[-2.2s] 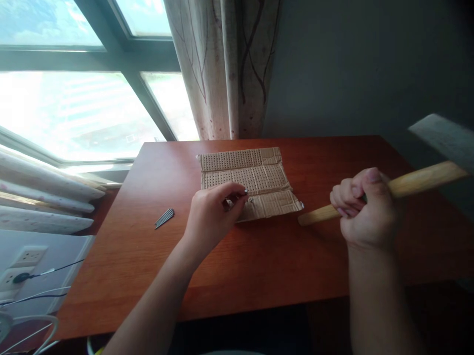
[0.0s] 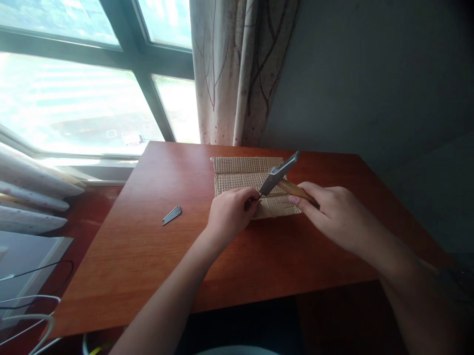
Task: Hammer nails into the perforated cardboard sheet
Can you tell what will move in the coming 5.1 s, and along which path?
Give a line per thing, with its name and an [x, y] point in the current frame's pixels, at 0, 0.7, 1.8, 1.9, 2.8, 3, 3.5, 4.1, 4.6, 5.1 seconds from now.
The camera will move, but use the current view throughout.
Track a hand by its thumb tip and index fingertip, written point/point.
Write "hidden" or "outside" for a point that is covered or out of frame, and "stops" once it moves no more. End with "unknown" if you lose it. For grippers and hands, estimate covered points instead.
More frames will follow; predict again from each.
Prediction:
wooden-handled hammer: [295, 190] [296, 190] [293, 193] [289, 197] [288, 200] [294, 198] [380, 175] [366, 181] stops
left hand: [254, 202]/[257, 201] [253, 203]/[256, 202] [243, 208]/[248, 207] [243, 208]/[247, 208] [243, 208]/[247, 208] [243, 208]/[247, 208] [243, 208]/[247, 208] [242, 208]/[247, 208] [180, 207]/[181, 202] [174, 211]/[168, 217]
right hand: [290, 199]/[302, 208] [293, 197]/[299, 205] [290, 200]/[295, 206] [289, 202]/[294, 209] [285, 206]/[288, 210] [289, 203]/[292, 208] [354, 158]/[346, 183] [341, 168]/[339, 191] [344, 167]/[342, 191] [346, 168]/[344, 191]

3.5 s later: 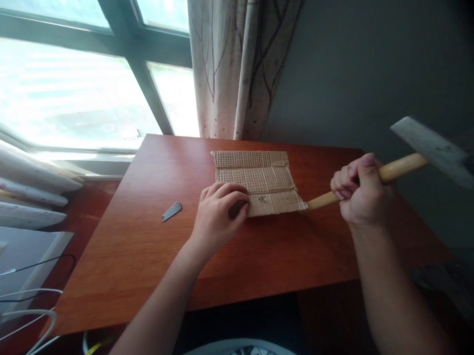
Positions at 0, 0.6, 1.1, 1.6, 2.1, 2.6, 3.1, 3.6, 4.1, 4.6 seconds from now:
wooden-handled hammer: [395, 170] [377, 176] [379, 174] [380, 176] [380, 177] [383, 178] [386, 179] [387, 181] [387, 180] [383, 179]
steel nail: hidden hidden hidden hidden [172, 192] [253, 190] [255, 191] stops
left hand: [245, 204]/[249, 204] [244, 204]/[250, 204] [180, 203]/[181, 198] [173, 207]/[168, 213] [174, 198]/[171, 196] [254, 196]/[250, 192] [255, 194]/[253, 194] stops
right hand: [367, 151]/[356, 179] [351, 162]/[347, 186] [354, 162]/[350, 186] [356, 163]/[352, 187] [355, 164]/[351, 189] [357, 165]/[352, 190] [359, 164]/[356, 190] [360, 166]/[356, 192] [360, 166]/[356, 192] [355, 165]/[352, 191]

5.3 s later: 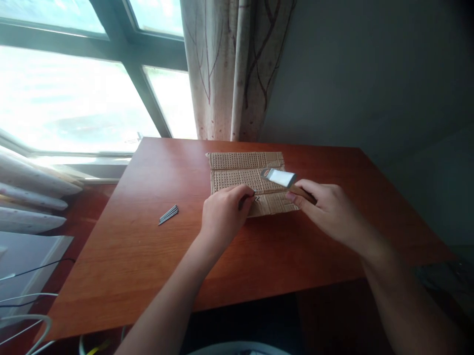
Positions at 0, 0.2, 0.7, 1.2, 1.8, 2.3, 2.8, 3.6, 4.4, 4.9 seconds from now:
wooden-handled hammer: [298, 191] [295, 187] [289, 190] [301, 182] [290, 192] [294, 191] [288, 192] [284, 194] [282, 197] [352, 170]
left hand: [249, 198]/[251, 199] [250, 198]/[252, 199] [250, 198]/[252, 199] [250, 198]/[252, 199] [249, 199]/[252, 200] [245, 206]/[250, 202] stops
right hand: [289, 194]/[300, 205] [289, 194]/[308, 207] [284, 195]/[306, 210] [290, 192]/[312, 209] [284, 200]/[303, 215] [288, 199]/[306, 215] [288, 198]/[307, 214] [281, 201]/[296, 214] [278, 202]/[291, 215] [324, 167]/[332, 182]

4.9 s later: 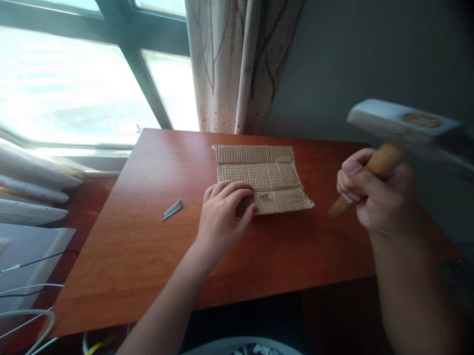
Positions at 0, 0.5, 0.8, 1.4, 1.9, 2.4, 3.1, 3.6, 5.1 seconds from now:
wooden-handled hammer: [379, 165] [396, 170] [398, 171] [399, 175] [402, 177] [403, 179] [404, 181] [405, 180] hidden
steel nail: hidden hidden hidden hidden hidden [172, 195] [257, 187] [257, 187] [259, 191]
left hand: [252, 204]/[256, 197] [252, 203]/[256, 198] [252, 204]/[257, 199] [184, 196]/[185, 192] [178, 205]/[173, 208] [175, 198]/[172, 198] [257, 191]/[254, 188] [257, 193]/[253, 189] [255, 194]/[256, 194]
right hand: [346, 161]/[352, 178] [366, 154]/[363, 182] [371, 160]/[369, 182] [372, 161]/[367, 185] [375, 163]/[368, 187] [381, 165]/[369, 189] stops

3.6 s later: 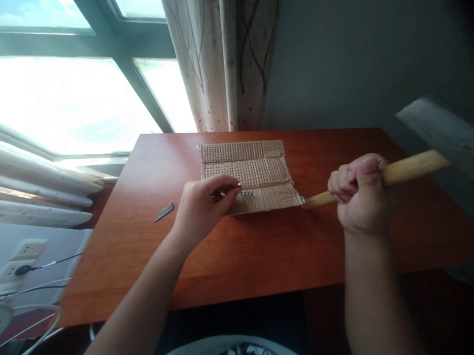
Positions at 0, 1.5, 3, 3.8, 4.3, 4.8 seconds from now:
wooden-handled hammer: [397, 172] hidden [284, 178] [276, 186] [284, 183] [275, 185]
left hand: [240, 192]/[237, 189] [239, 193]/[240, 193] [239, 194]/[243, 193] [239, 195]/[244, 194] [227, 198]/[233, 190] [228, 202]/[234, 196]

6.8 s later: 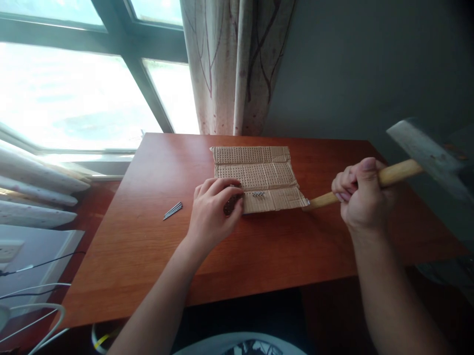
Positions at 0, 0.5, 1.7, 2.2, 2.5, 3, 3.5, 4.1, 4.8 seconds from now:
wooden-handled hammer: [391, 175] [384, 174] [394, 178] [396, 179] [389, 181] [387, 182] [389, 183] [393, 184] [393, 184]
steel nail: hidden hidden [167, 200] [212, 222] [212, 222] [196, 208] [247, 187] [249, 189] [250, 191]
left hand: [239, 200]/[244, 197] [209, 190]/[216, 183] [174, 199]/[170, 199] [193, 225]/[201, 218] [198, 222]/[205, 222] [194, 213]/[194, 212] [246, 194]/[243, 190] [249, 193]/[246, 191] [245, 193]/[247, 194]
right hand: [364, 156]/[358, 184] [356, 161]/[352, 186] [365, 163]/[361, 187] [364, 164]/[361, 187] [357, 166]/[356, 191] [357, 167]/[354, 193] [359, 168]/[356, 193] [363, 167]/[359, 193] [363, 167]/[360, 194]

